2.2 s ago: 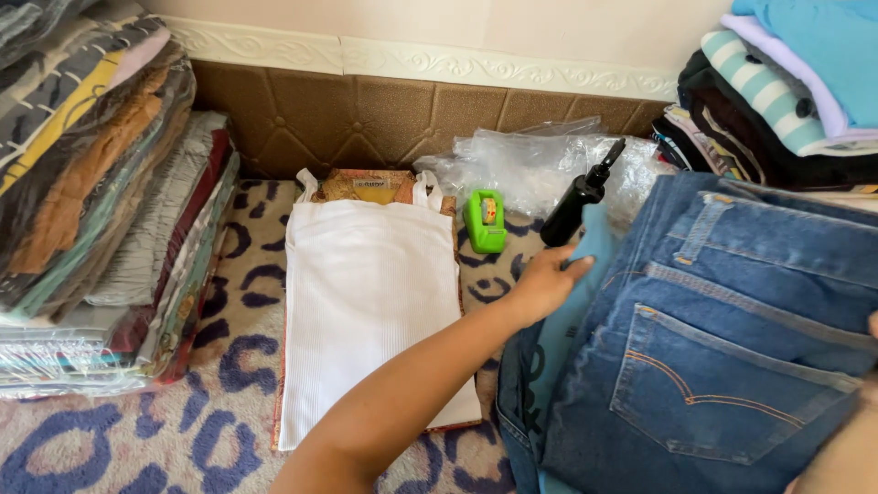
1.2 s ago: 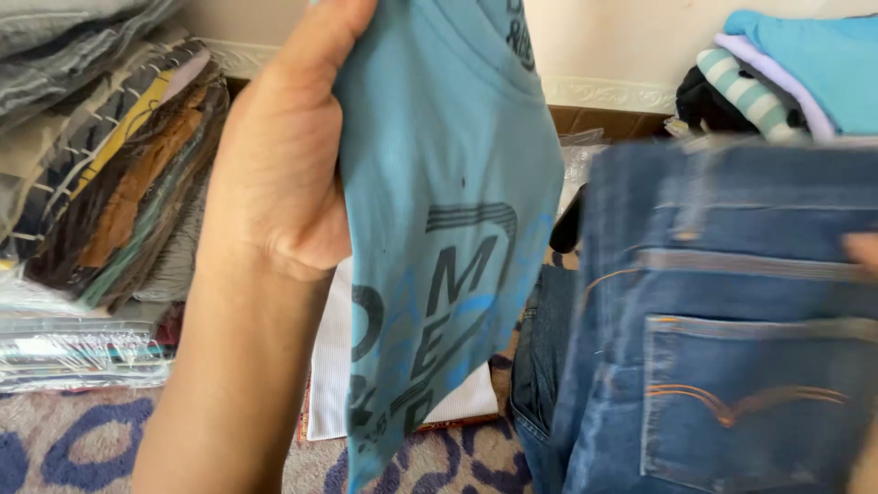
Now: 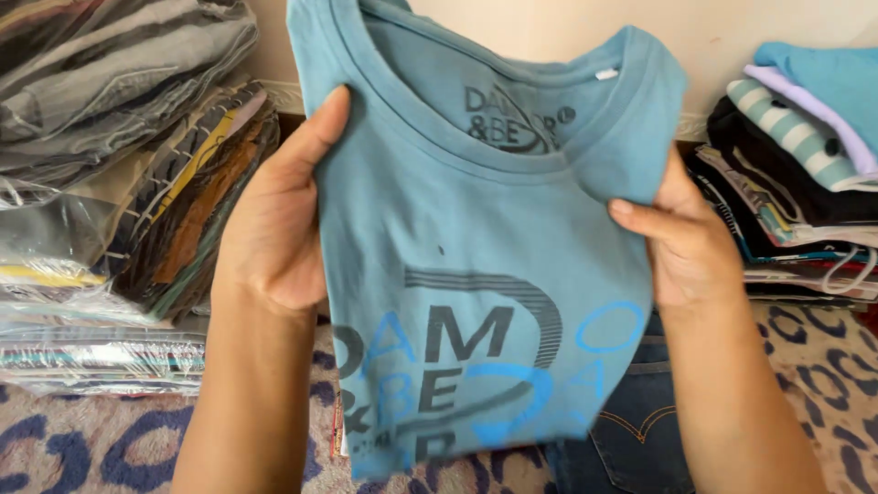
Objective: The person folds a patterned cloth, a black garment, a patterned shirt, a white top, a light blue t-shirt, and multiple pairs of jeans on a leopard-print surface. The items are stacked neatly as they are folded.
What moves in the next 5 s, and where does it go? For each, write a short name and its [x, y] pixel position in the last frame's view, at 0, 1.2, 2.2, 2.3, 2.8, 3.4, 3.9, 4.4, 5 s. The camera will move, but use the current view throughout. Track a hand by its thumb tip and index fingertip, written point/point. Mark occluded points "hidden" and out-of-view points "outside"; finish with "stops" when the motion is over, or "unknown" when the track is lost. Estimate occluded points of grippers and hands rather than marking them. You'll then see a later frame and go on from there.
light blue printed t-shirt: [480, 261] [414, 331] stops
black spray bottle: [592, 247] [592, 247] [592, 247] [592, 247] [592, 247] [604, 247] [498, 386] [516, 374] [590, 259]
left hand: [335, 110]/[396, 111] [349, 365]/[350, 330] [339, 419]/[346, 398] [359, 356]/[335, 354] [445, 351]/[423, 289] [353, 251]/[344, 233] [316, 255]/[343, 239] [315, 256]/[345, 241] [342, 252]/[348, 237]
right hand: [610, 222]/[618, 121] [497, 360]/[489, 340] [500, 370]/[492, 354] [484, 314]/[481, 290] [479, 267]/[489, 234] [613, 229]/[648, 202] [480, 357]/[472, 357] [504, 323]/[497, 319] [595, 227]/[635, 217]

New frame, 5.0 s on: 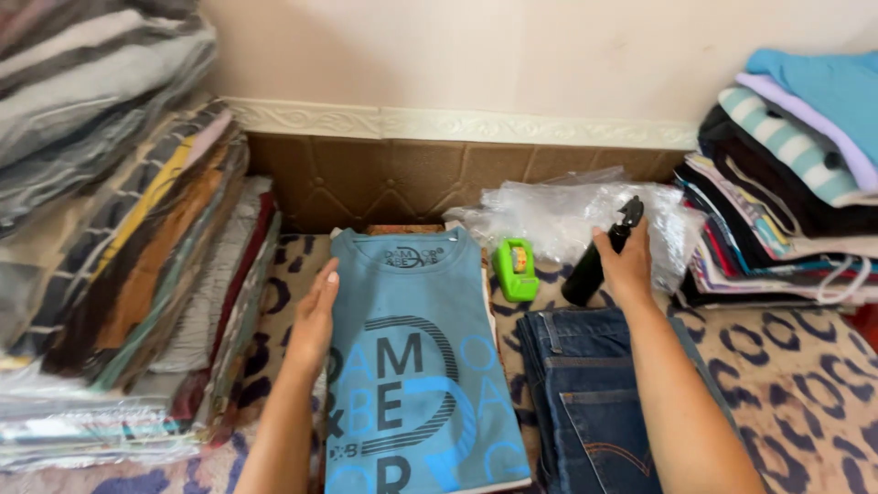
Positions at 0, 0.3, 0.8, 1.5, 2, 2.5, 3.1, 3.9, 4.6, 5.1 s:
dark blue jeans with orange stitching: [604, 405] [604, 405] [649, 426] [696, 416] [740, 409] [773, 403] [665, 411] [614, 401] stops
faded light blue jeans: hidden hidden hidden [592, 435] [637, 398] [615, 410] [597, 260] [408, 158] [416, 328] [413, 332]
left hand: [332, 275]/[337, 256] [523, 329]/[500, 300] [570, 307]/[503, 287] [712, 347]/[707, 297] [593, 338]/[553, 320] [666, 340]/[641, 314] [547, 220]/[544, 163] [303, 11]/outside [327, 404]/[368, 380] [306, 413]/[360, 399]
right hand: [599, 229]/[639, 216] [631, 313]/[650, 303] [635, 319]/[653, 320] [719, 347]/[712, 305] unknown

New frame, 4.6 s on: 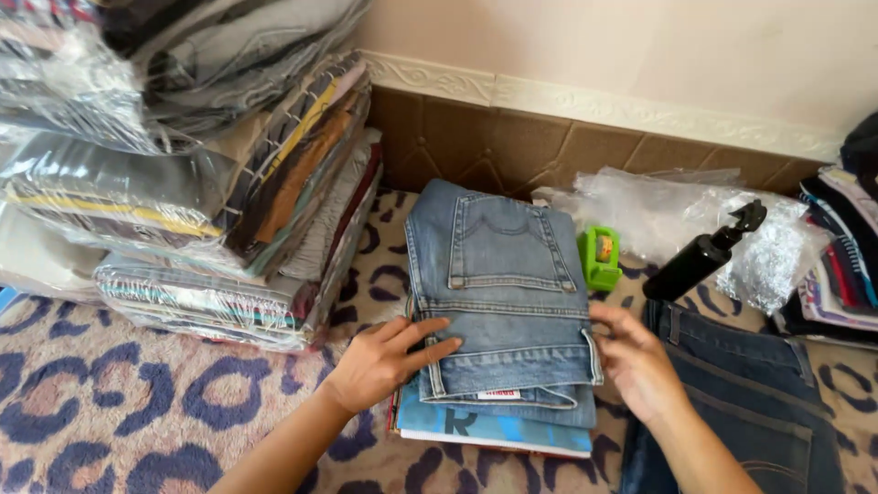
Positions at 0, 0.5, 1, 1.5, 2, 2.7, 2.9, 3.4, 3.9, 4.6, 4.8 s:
faded light blue jeans: [501, 302] [499, 304] [502, 322] [499, 313] [496, 315] [475, 302] [469, 304] [466, 295] [478, 301] [476, 317] [488, 316]
left hand: [416, 349]/[458, 336] [398, 352]/[449, 350] [431, 229]/[407, 242] [430, 237]/[409, 227] [431, 228]/[417, 189] [417, 217]/[411, 207] [475, 243]/[411, 207] [438, 214]/[436, 239] [448, 232]/[435, 226] [443, 227]/[421, 220] [439, 223]/[425, 222]
right hand: [602, 350]/[588, 314] [573, 345]/[597, 296] [578, 294]/[588, 287] [574, 297]/[580, 276] [560, 258]/[598, 226] [453, 183]/[463, 186] [454, 170]/[466, 175] [431, 177]/[448, 185] [434, 188]/[442, 186] [426, 190]/[445, 187] [457, 185]/[478, 186]

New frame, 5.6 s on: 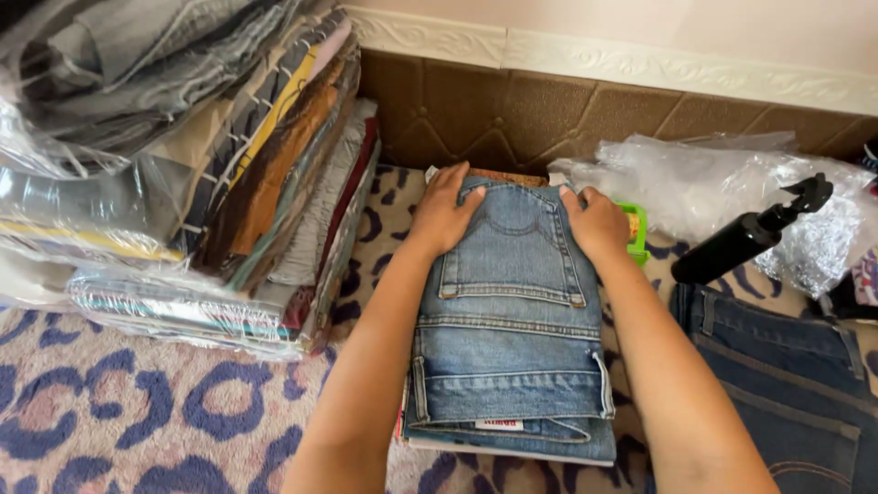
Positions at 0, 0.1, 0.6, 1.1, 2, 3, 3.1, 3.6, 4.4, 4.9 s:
dark blue jeans with orange stitching: [775, 398] [775, 398] [775, 398] [775, 398] [775, 398] [775, 398] [775, 398] [785, 446] [831, 438] [529, 320]
faded light blue jeans: [510, 309] [511, 309] [511, 326] stops
black spray bottle: [734, 243] [734, 243] [734, 243] [724, 250] [626, 412] [750, 258] stops
left hand: [481, 192]/[467, 166] [470, 183]/[450, 151] [500, 226]/[462, 183] [493, 262]/[453, 210] [412, 235]/[435, 214] [463, 255]/[447, 214] [540, 295]/[538, 243] [716, 418]/[669, 388] [711, 442]/[685, 411] [438, 283]/[423, 269]
right hand: [563, 191]/[576, 207] [568, 202]/[583, 204] [519, 255]/[533, 218] [723, 236]/[799, 207] [599, 394]/[588, 363] [805, 331]/[870, 305] [835, 384]/outside [851, 439]/[844, 415] [877, 448]/outside [586, 260]/[589, 244]

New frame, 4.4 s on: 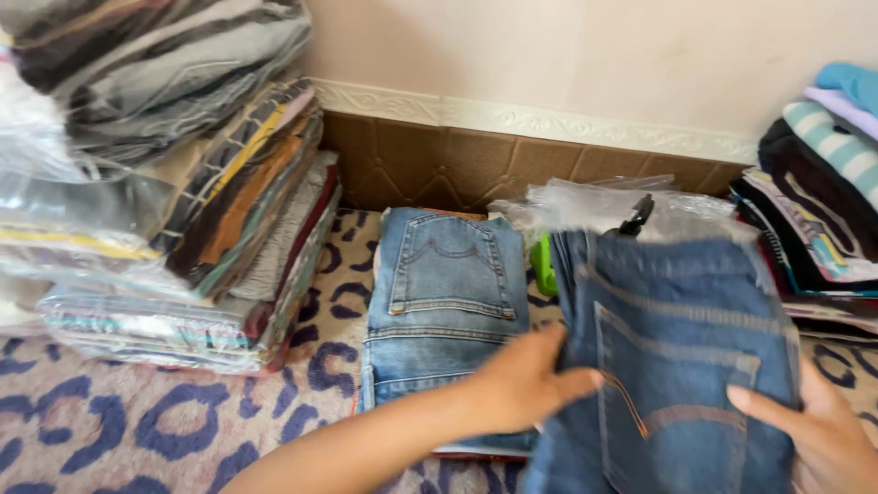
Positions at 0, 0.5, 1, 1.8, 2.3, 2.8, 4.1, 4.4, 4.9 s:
dark blue jeans with orange stitching: [672, 370] [458, 316] [449, 313] [445, 358] [486, 266] [458, 256] [451, 330] [455, 308] [448, 301]
left hand: [592, 385]/[579, 369] [389, 288]/[380, 284] [415, 282]/[392, 260] [419, 239]/[456, 219] [417, 259]/[421, 216] [363, 190]/[398, 207] [387, 230]/[352, 230] [396, 209]/[355, 192] [419, 192]/[403, 192]
right hand: [736, 400]/[741, 350] [515, 270]/[521, 259] [512, 270]/[521, 250] [579, 282]/[566, 248] [588, 179]/[581, 192] [546, 268]/[532, 270] [532, 276]/[536, 268] [493, 236]/[526, 214] [442, 203]/[455, 212]

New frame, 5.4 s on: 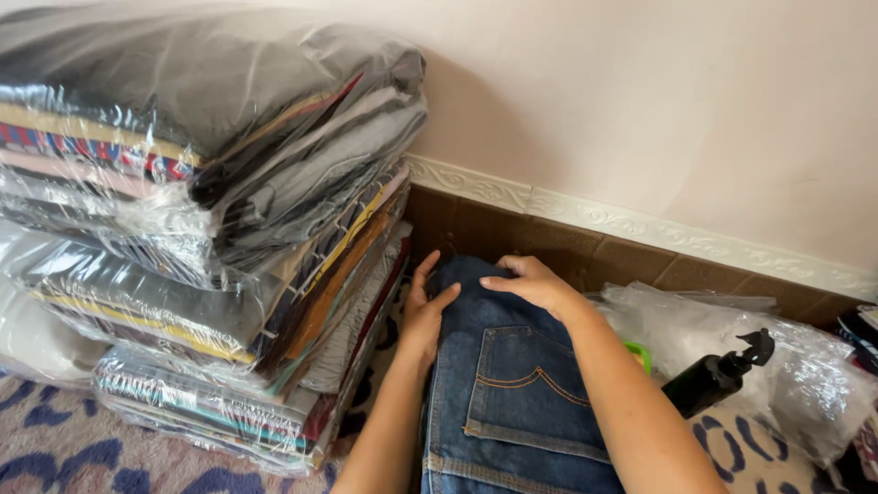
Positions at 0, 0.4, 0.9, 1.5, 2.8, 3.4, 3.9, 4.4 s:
dark blue jeans with orange stitching: [519, 398] [521, 397] [520, 392] [513, 397] [534, 456] [515, 411] [519, 424] [522, 421]
left hand: [458, 285]/[437, 254] [503, 309]/[456, 283] [488, 305]/[473, 286] [467, 303]/[448, 311] [515, 467]/[461, 371] [526, 305]/[498, 295] [515, 284]/[487, 291] [496, 278]/[483, 272]
right hand: [481, 279]/[492, 283] [495, 253]/[494, 239] [473, 244]/[476, 261] [463, 256]/[476, 267] outside/[602, 448] outside [559, 291]/[563, 261] [533, 300]/[544, 304]

